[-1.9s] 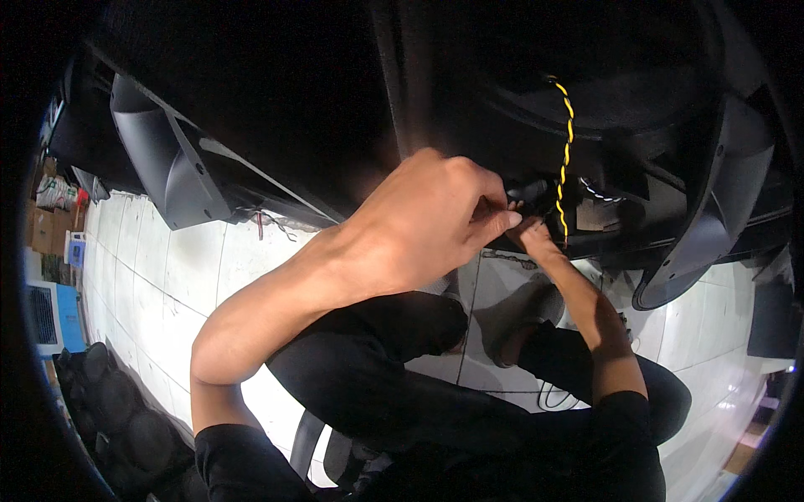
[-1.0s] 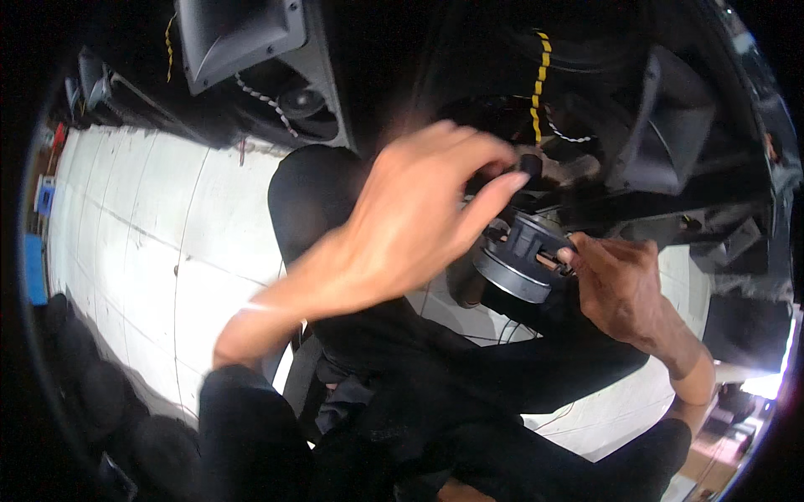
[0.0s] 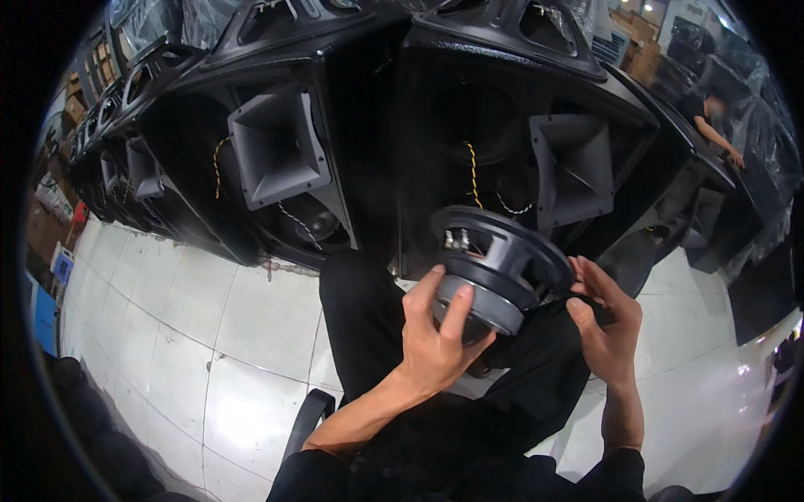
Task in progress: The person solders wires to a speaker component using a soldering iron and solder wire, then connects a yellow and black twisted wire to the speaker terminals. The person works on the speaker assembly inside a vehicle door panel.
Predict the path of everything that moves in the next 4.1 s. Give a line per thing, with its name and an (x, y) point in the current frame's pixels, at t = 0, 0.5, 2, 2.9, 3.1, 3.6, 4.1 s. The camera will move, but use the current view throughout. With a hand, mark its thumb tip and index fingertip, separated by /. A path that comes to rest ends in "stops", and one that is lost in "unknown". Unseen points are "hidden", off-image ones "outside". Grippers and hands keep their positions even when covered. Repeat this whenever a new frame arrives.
round black speaker driver: (492, 270) (502, 218) (462, 201) (470, 216) (469, 211) (469, 219) (447, 226)
left hand: (483, 325)/(467, 285) (440, 289)/(495, 225) (431, 240)/(492, 247) (454, 257)/(501, 251) (458, 262)/(504, 253) (464, 272)/(506, 258) (426, 284)/(472, 235)
right hand: (570, 301)/(580, 261) (571, 228)/(574, 210) (502, 202)/(504, 194) (523, 198)/(520, 190) (502, 203)/(504, 199) (499, 210)/(502, 206) (545, 249)/(541, 240)

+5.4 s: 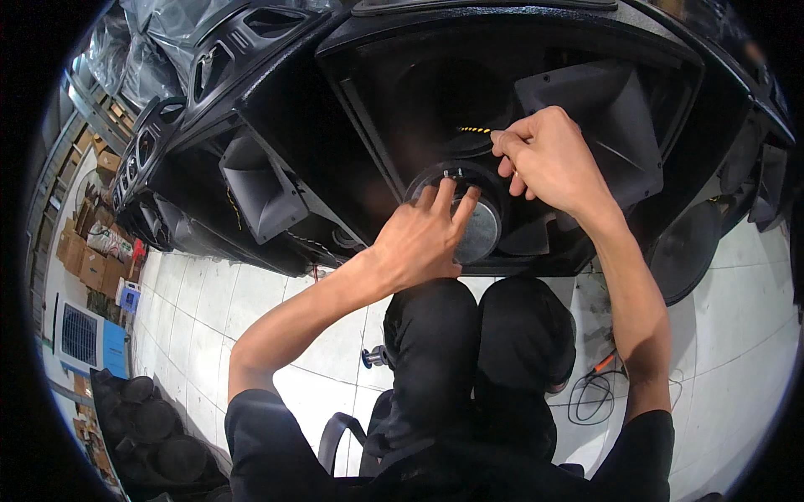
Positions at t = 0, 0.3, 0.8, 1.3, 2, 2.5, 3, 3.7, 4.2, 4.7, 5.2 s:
round black speaker driver: (460, 211) (458, 198) (461, 202) (466, 203) (467, 206) (472, 204) (462, 190) (469, 195) stops
yellow and black twisted wire: (484, 131) (490, 132) (489, 131) (484, 138) (488, 158) (489, 175) (481, 182) (453, 157) (465, 164) stops
left hand: (448, 265)/(469, 189) (449, 257)/(478, 192) (455, 257)/(481, 195) (458, 250)/(486, 210) (463, 244)/(490, 210) (459, 246)/(496, 210) (459, 224)/(452, 209) (461, 190)/(457, 196) stops
right hand: (503, 135)/(505, 158) (513, 145)/(512, 163) (510, 141)/(512, 163) (512, 157)/(514, 176) (514, 190)/(509, 201) (509, 219)/(500, 219) (490, 248)/(491, 234) (490, 185)/(490, 179) stops

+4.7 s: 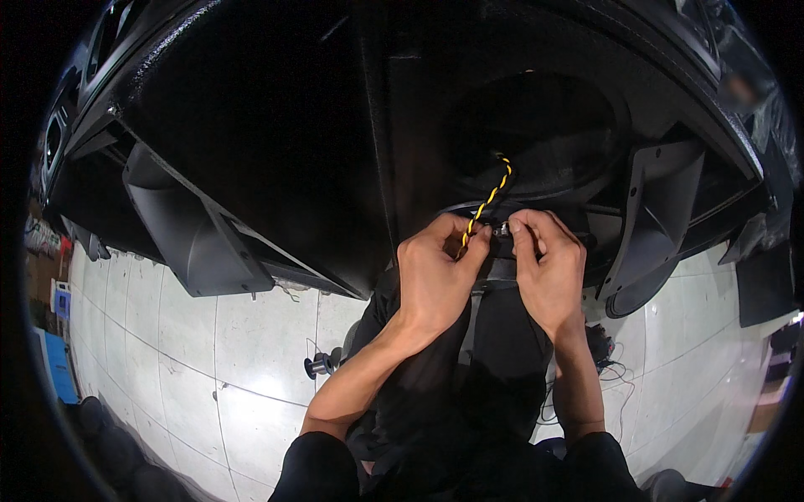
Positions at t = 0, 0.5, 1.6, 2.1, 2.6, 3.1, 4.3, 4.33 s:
yellow and black twisted wire: (491, 196) (489, 195) (493, 196) (493, 196) (504, 198) (504, 202) stops

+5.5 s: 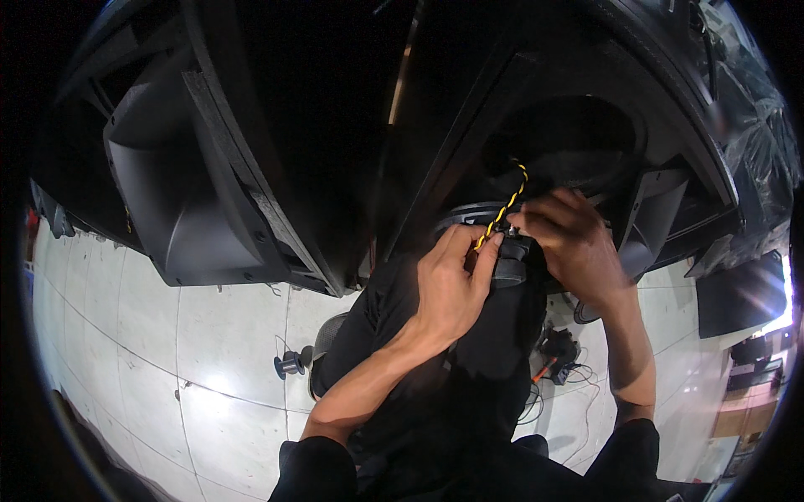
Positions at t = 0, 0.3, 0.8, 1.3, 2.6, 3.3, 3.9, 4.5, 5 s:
yellow and black twisted wire: (510, 203) (511, 203) (509, 204) (511, 204) (509, 209) (506, 205) (509, 211) (531, 195) (539, 189)
left hand: (495, 238)/(487, 235) (495, 239)/(487, 236) (494, 240)/(487, 236) (495, 239)/(485, 235) (497, 262)/(492, 251) (497, 259)/(495, 246) (483, 260)/(481, 250) (474, 265)/(474, 253) (475, 236)/(476, 228)
right hand: (541, 232)/(519, 218) (539, 235)/(520, 224) (532, 233)/(525, 216) (517, 223)/(520, 222) (520, 241)/(517, 222) (507, 242)/(513, 230) (508, 247)/(512, 232) (517, 259)/(521, 246) (510, 244)/(511, 233)

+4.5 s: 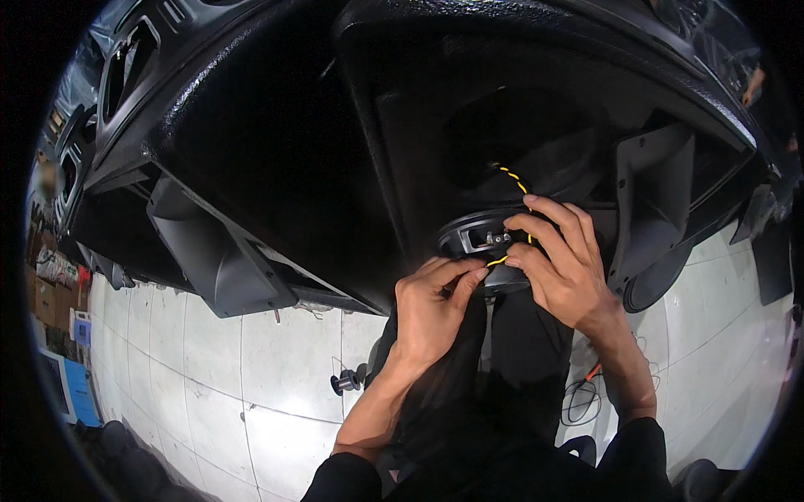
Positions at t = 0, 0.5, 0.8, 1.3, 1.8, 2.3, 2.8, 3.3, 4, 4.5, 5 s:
round black speaker driver: (494, 245) (494, 249) (493, 249) (491, 250) (489, 252) (480, 247) (481, 250) (483, 258) (479, 258) (478, 267) (476, 253)
yellow and black twisted wire: (524, 195) (530, 187) (532, 189) (530, 193) (525, 194) (522, 195) (521, 195) (520, 198) (520, 210) (514, 215) (515, 208)
left hand: (480, 273)/(479, 262) (476, 245)/(475, 237) (476, 238)/(477, 232) (478, 245)/(477, 238) (475, 257)/(480, 246) (450, 249)/(458, 236) (452, 249)/(477, 232) (464, 243)/(477, 235) (481, 224)/(483, 218) (481, 222)/(479, 206) (464, 239)/(475, 224)
right hand: (518, 261)/(520, 248) (511, 248)/(508, 237) (510, 240)/(511, 232) (506, 247)/(506, 238) (500, 251)/(502, 245) (496, 249)/(497, 241) (497, 249)/(498, 241) (497, 250)/(498, 247) (491, 249)/(499, 245) stops

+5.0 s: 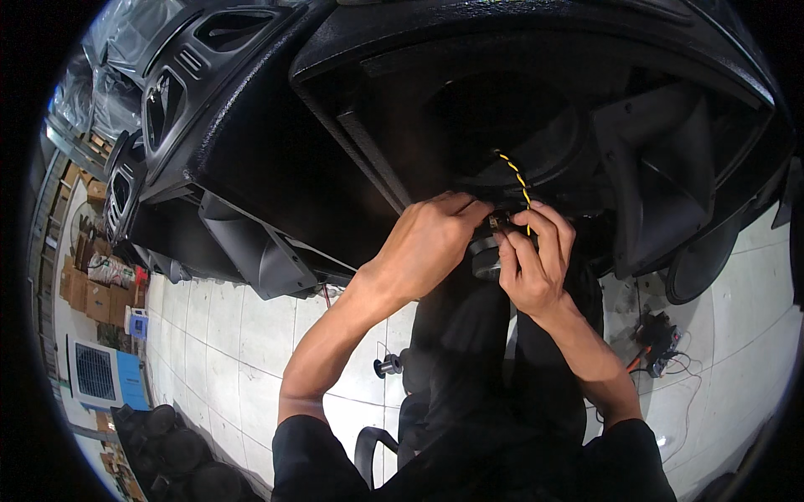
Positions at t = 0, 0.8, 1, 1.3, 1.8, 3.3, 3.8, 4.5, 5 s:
left hand: (474, 224)/(485, 209) (476, 229)/(491, 209) (476, 232)/(493, 210) (488, 233)/(493, 219) (493, 219)/(491, 218) (487, 228)/(500, 212) (489, 225)/(494, 216) (481, 210)/(485, 199) (477, 236)/(497, 219)

